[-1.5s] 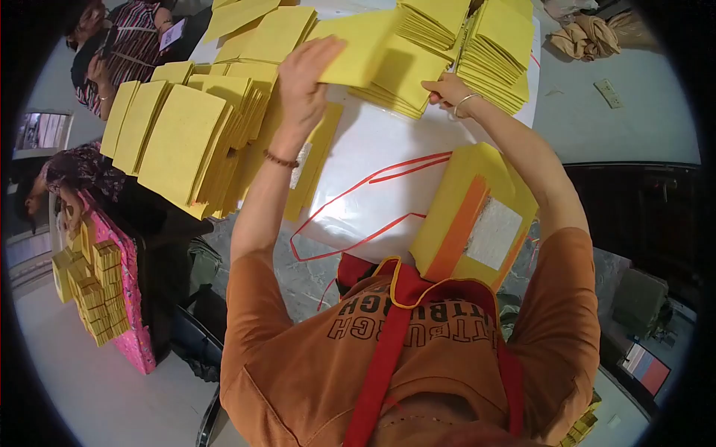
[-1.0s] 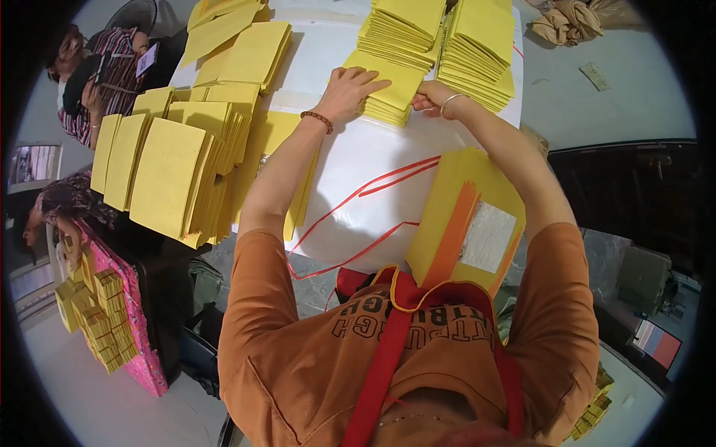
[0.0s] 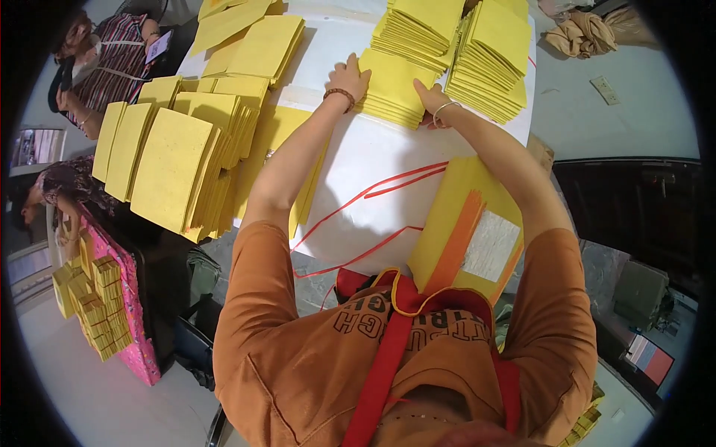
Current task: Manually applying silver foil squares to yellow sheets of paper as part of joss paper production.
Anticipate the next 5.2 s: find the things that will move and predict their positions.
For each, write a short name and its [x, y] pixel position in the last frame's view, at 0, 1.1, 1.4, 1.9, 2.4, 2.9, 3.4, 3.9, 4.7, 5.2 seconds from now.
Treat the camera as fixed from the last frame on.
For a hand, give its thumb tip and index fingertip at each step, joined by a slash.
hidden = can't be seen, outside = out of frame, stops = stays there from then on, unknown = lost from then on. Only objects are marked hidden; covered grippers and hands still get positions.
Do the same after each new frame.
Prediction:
left hand: [371, 73]/[356, 63] [399, 98]/[401, 78] [424, 122]/[426, 107] [449, 257]/[461, 251] [431, 294]/[459, 276] [423, 285]/[446, 273] [441, 276]/[446, 265] [443, 261]/[440, 259] [445, 255]/[441, 258] [443, 254]/[440, 257]
right hand: [414, 77]/[430, 90] [460, 110]/[451, 94] [538, 162]/[528, 142] [485, 262]/[494, 244] [502, 254]/[499, 242] [499, 249]/[499, 238] [523, 250]/[504, 231] [530, 250]/[504, 231] [508, 271]/[504, 231] [509, 283]/[503, 234]

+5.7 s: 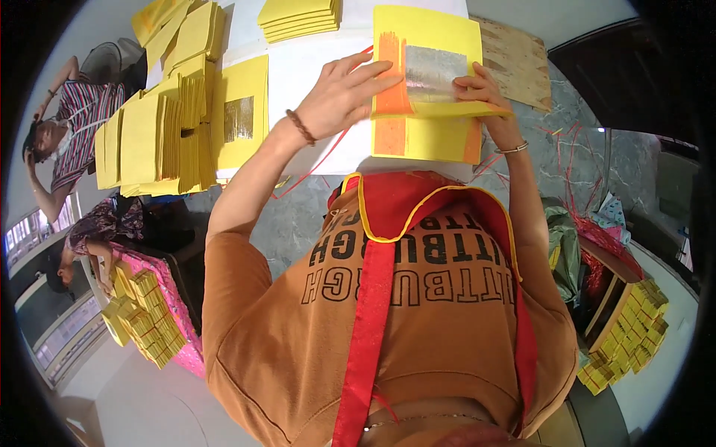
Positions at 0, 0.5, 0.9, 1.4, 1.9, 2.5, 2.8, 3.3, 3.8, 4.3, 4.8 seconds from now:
yellow joss paper bundle with silver foil: [428, 74] [421, 98] [421, 86] [423, 85] [422, 85] [421, 82] [425, 82] [423, 75] outside [306, 1] [307, 0]
left hand: [375, 116]/[400, 82] [374, 132]/[384, 120] [377, 101]/[380, 87] [378, 99]/[377, 69] [418, 158]/[433, 109] [412, 152]/[420, 104] [413, 134]/[429, 102] [436, 117]/[434, 104] [297, 6]/outside [287, 19]/[302, 3] [304, 25]/[307, 7]
right hand: [468, 107]/[459, 97] [468, 144]/[459, 130] [465, 108]/[473, 85] [463, 103]/[469, 84] [463, 103]/[469, 86] [430, 162]/[442, 122] [438, 160]/[453, 122] [469, 132]/[469, 108] [502, 101]/[493, 89] [501, 103]/[493, 91] [491, 104]/[486, 91]

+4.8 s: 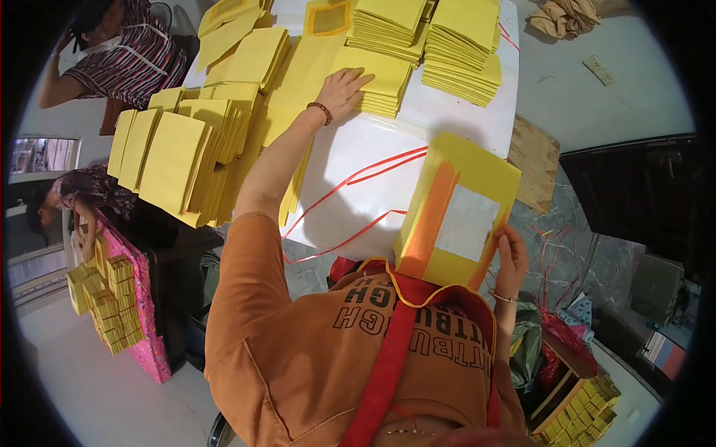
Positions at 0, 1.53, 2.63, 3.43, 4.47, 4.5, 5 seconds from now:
loose yellow sheet with orange square: [305, 69] [294, 58] [324, 15] [317, 19] stops
left hand: [361, 95]/[372, 77] [293, 88]/[293, 75] [298, 31]/[292, 24] [309, 49]/[303, 45] [372, 99]/[378, 79] [372, 97]/[378, 79] [380, 95]/[377, 72]
right hand: [503, 239]/[503, 225] [503, 230]/[502, 219] [504, 234]/[502, 228] [502, 233]/[500, 225] [498, 225]/[498, 216] stops

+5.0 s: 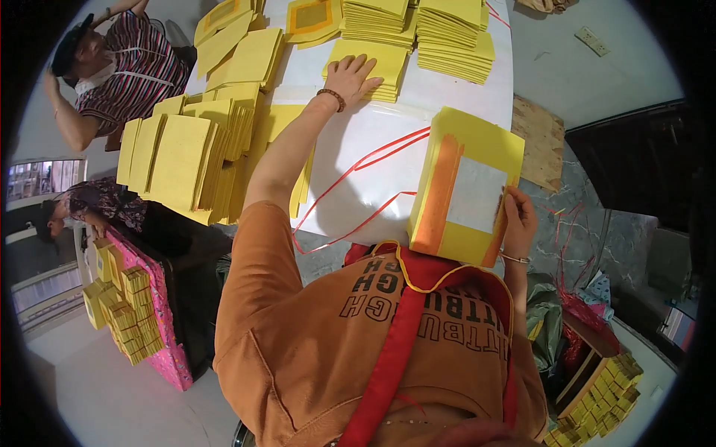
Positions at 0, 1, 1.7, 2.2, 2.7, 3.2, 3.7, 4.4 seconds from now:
left hand: [379, 82]/[374, 61] [380, 68]/[373, 52] [410, 151]/[412, 141] [405, 155]/[417, 143] [437, 230]/[442, 196] [435, 242]/[439, 231] [432, 228]/[434, 226] [432, 221]/[431, 222]
right hand: [509, 197]/[507, 189] [508, 198]/[507, 189] [517, 202]/[519, 187] [508, 221]/[503, 189] [499, 226]/[498, 206] [497, 218]/[492, 208] [508, 214]/[493, 207] [516, 215]/[494, 206]

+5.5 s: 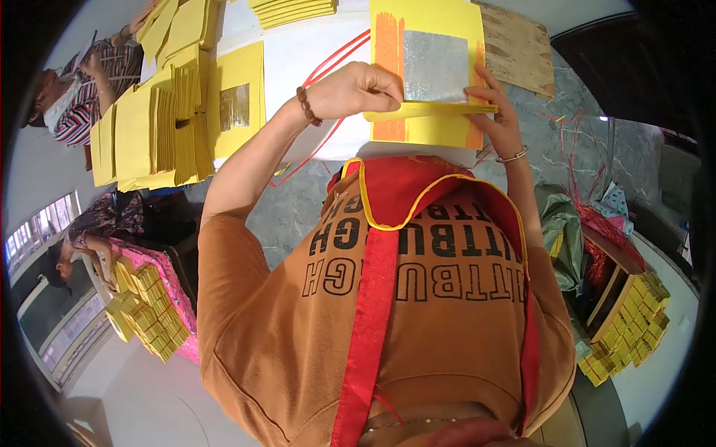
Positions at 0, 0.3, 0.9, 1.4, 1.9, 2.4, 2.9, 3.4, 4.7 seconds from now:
yellow joss paper bundle with silver foil: [428, 68] [431, 65] [426, 92] [426, 63] [423, 63] [423, 62] [420, 62] [422, 56] outside
left hand: [397, 107]/[395, 111] [382, 121]/[407, 70] [370, 117]/[392, 102] [381, 76]/[383, 73] [383, 74]/[365, 42] [422, 129]/[434, 78] [413, 125]/[429, 83] [415, 103]/[436, 72] [288, 18]/outside
right hand: [468, 115]/[465, 89] [470, 107]/[469, 90] [467, 130]/[461, 117] [463, 92]/[477, 64] [460, 83]/[467, 62] [461, 81]/[467, 60] [465, 94]/[482, 69] [482, 89]/[487, 71] [478, 101]/[490, 79]

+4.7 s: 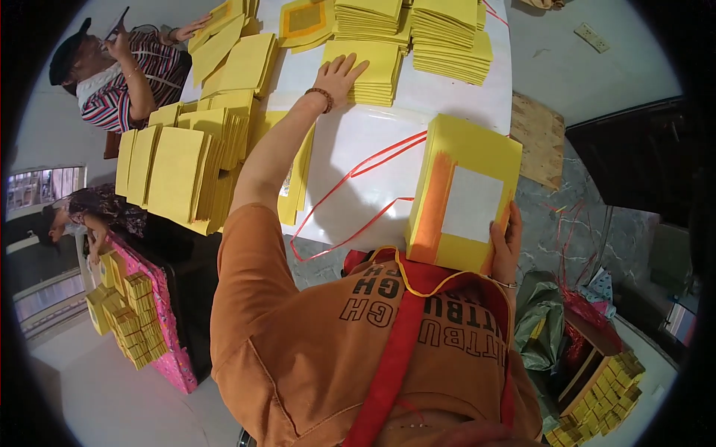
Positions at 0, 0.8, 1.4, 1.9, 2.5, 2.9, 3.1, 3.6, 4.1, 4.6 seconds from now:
left hand: [342, 89]/[367, 61] [422, 239]/[444, 208] [426, 256]/[434, 243] [419, 230]/[420, 227] [418, 222]/[417, 227] [422, 223]/[422, 222] [420, 280]/[449, 215] [405, 196]/[448, 188] [419, 226]/[428, 216] [422, 217]/[416, 162]
right hand: [496, 224]/[510, 202] [488, 220]/[496, 205] [506, 209]/[494, 198] [516, 207]/[494, 197] [521, 215]/[496, 195] [481, 231]/[495, 196] [480, 228]/[497, 195] [481, 228]/[499, 197] [485, 248]/[487, 234] [487, 226]/[502, 201]

